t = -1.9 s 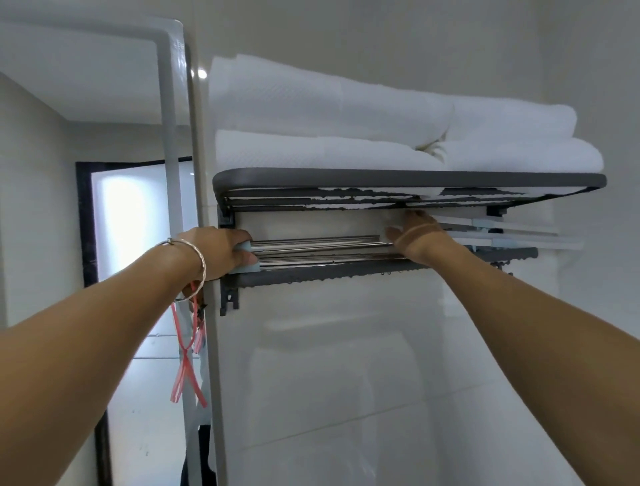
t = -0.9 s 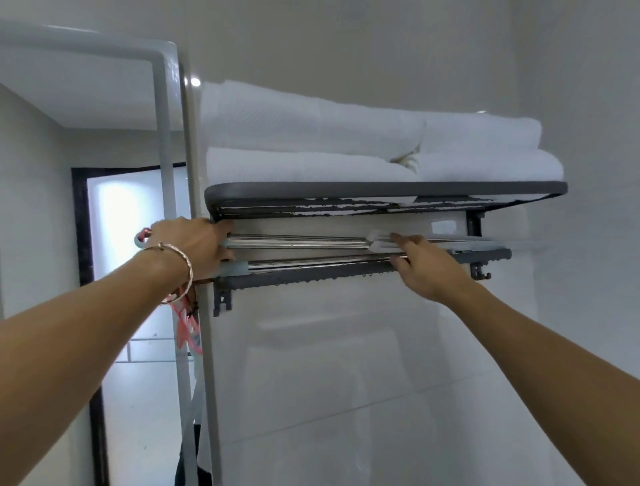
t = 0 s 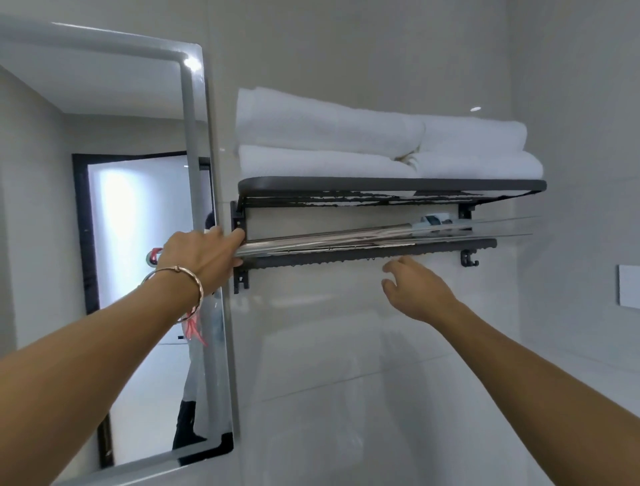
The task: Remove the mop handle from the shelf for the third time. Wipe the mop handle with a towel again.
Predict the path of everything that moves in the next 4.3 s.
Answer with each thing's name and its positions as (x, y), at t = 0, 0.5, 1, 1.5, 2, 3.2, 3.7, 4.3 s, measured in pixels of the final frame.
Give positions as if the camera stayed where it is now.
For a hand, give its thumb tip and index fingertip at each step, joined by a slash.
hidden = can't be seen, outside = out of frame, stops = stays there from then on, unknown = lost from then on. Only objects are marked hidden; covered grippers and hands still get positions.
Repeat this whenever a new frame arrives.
steel mop handle with light blue grip and squeegee head: (335, 240) (281, 455) outside outside outside hidden outside hidden
left hand: (243, 249)/(235, 234) outside/(129, 481) outside outside unknown
right hand: (385, 276)/(384, 262) outside outside outside unknown

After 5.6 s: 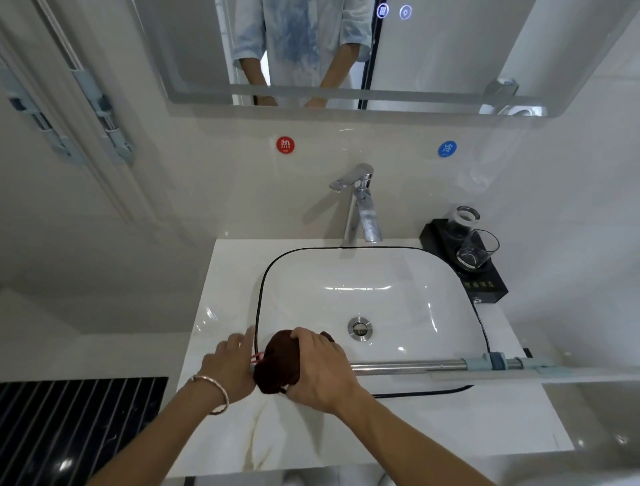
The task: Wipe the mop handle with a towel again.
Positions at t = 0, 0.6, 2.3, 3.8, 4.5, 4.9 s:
steel mop handle with light blue grip and squeegee head: (390, 368) (409, 365) (392, 324) (381, 332) (372, 334) (372, 335)
dark brown towel: (284, 361) (314, 358) (322, 333) (457, 314) (385, 326) (382, 329)
left hand: (257, 365)/(255, 321) (299, 366)/(299, 314) (296, 342)/(304, 328) (287, 340)/(284, 334) (285, 339)/(281, 335) (292, 337)/(283, 332)
right hand: (285, 377)/(291, 332) (312, 382)/(322, 326) (319, 366)/(316, 305) (455, 331)/(446, 297) (387, 352)/(380, 313) (384, 353)/(379, 314)

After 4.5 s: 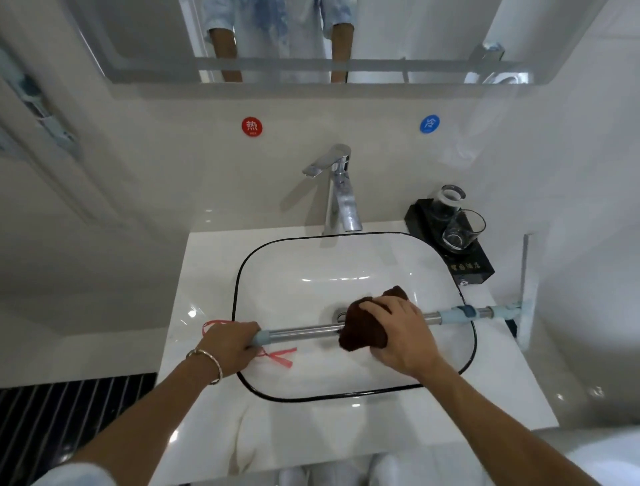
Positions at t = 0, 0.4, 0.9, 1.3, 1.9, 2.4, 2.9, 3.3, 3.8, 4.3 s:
steel mop handle with light blue grip and squeegee head: (355, 328) (356, 328) (362, 330) (370, 328) (359, 326) (361, 329) (354, 328) (364, 327) (360, 332) (362, 338)
dark brown towel: (368, 321) (365, 323) (383, 304) (469, 308) (428, 320) (339, 328) (384, 321) (474, 319) (376, 330) (331, 345)
left hand: (264, 340)/(259, 335) (271, 337)/(262, 332) (279, 353)/(257, 350) (267, 357)/(258, 361) (263, 354)/(257, 338) (265, 344)/(259, 340) (250, 355)/(253, 350) (257, 349)/(256, 337) (255, 373)/(251, 352) (253, 375)/(252, 367)
right hand: (371, 348)/(362, 307) (368, 349)/(361, 309) (384, 317)/(377, 272) (469, 323)/(462, 288) (429, 338)/(424, 304) (342, 350)/(332, 313) (385, 351)/(378, 311) (468, 324)/(464, 295) (371, 338)/(364, 306) (330, 348)/(320, 320)

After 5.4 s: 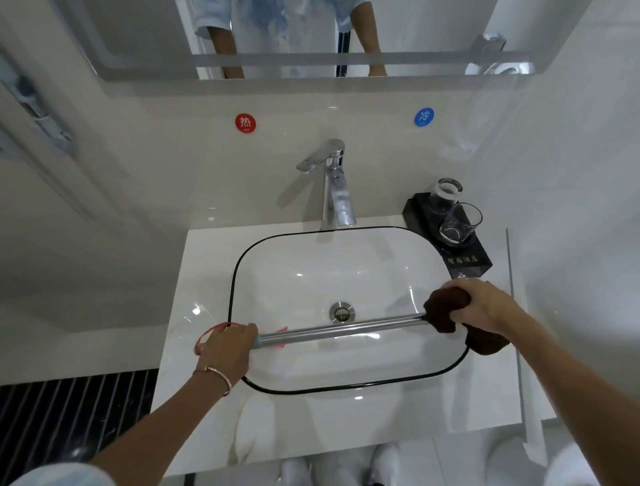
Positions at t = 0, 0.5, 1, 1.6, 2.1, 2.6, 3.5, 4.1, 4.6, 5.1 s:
steel mop handle with light blue grip and squeegee head: (355, 327) (354, 332) (355, 332) (357, 332) (356, 333) (367, 325) (358, 326) (356, 338) (352, 332) (353, 303)
dark brown towel: (455, 315) (354, 331) (319, 337) (419, 324) (416, 318) (487, 278) (404, 298) (453, 296) (463, 292) (507, 194)
left hand: (242, 340)/(254, 331) (249, 371)/(252, 347) (239, 376)/(254, 354) (250, 374)/(248, 354) (365, 340)/(363, 314) (353, 352)/(357, 328) (360, 323)/(357, 309) (355, 346)/(351, 346) (362, 337)/(355, 337) (359, 313)/(349, 317)
right hand: (451, 320)/(438, 295) (353, 340)/(339, 312) (320, 353)/(305, 318) (415, 331)/(408, 300) (415, 334)/(406, 304) (483, 280)/(475, 246) (400, 304)/(401, 274) (463, 352)/(443, 303) (463, 304)/(441, 268) (486, 227)/(467, 193)

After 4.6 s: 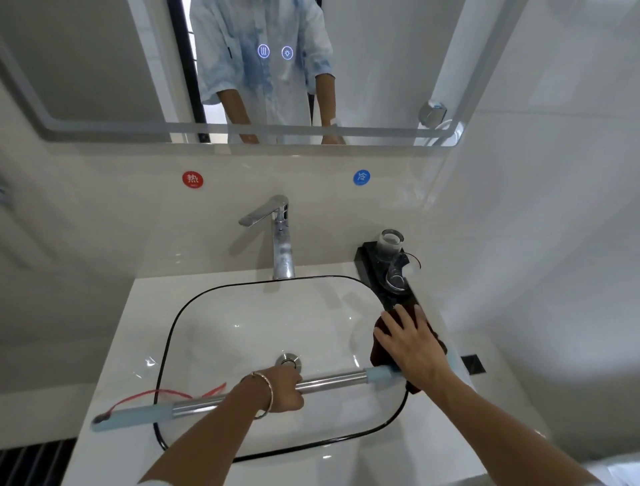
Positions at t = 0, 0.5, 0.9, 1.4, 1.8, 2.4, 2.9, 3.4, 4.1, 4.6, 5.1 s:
steel mop handle with light blue grip and squeegee head: (290, 389) (288, 358) (267, 363) (232, 374) (227, 385) (199, 410) (202, 411) (207, 411) (197, 411) stops
dark brown towel: (398, 343) (425, 251) (385, 300) (299, 210) (312, 205) (278, 367) (295, 363) (290, 381) (311, 389) (286, 384) (327, 383)
left hand: (299, 394)/(295, 393) (294, 369)/(281, 374) (268, 370)/(260, 375) (227, 381)/(225, 384) (215, 393)/(214, 392) (202, 412)/(208, 400) (211, 409)/(210, 401) (217, 411)/(215, 405) (221, 403)/(219, 394) (222, 407)/(220, 399) (211, 445)/(202, 429)
right hand: (399, 354)/(378, 318) (410, 281)/(392, 249) (390, 333)/(365, 298) (303, 235)/(278, 192) (325, 201)/(323, 150) (283, 377)/(284, 334) (298, 359)/(297, 317) (295, 419)/(291, 348) (307, 403)/(319, 356) (276, 411)/(273, 368) (317, 405)/(313, 370)

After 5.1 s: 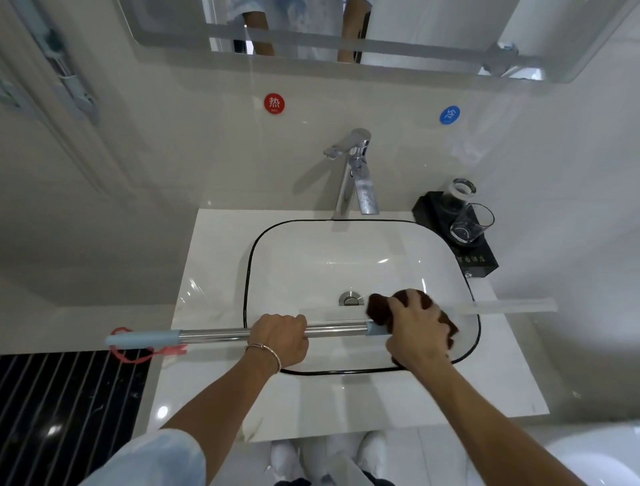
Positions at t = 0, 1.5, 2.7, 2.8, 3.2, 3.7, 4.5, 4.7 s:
steel mop handle with light blue grip and squeegee head: (285, 332) (297, 327) (314, 303) (314, 302) (314, 300) (318, 300) (309, 300) (309, 299)
dark brown towel: (408, 318) (437, 303) (490, 286) (519, 280) (492, 283) (518, 285) (522, 288) (457, 291)
left hand: (294, 360)/(288, 345) (397, 329)/(379, 287) (408, 305)/(391, 278) stops
right hand: (399, 336)/(392, 305) (427, 324)/(415, 290) (487, 304)/(474, 269) (509, 295)/(501, 263) (490, 299)/(476, 267) (514, 290)/(501, 264) (510, 288)/(504, 266) (437, 304)/(428, 275)

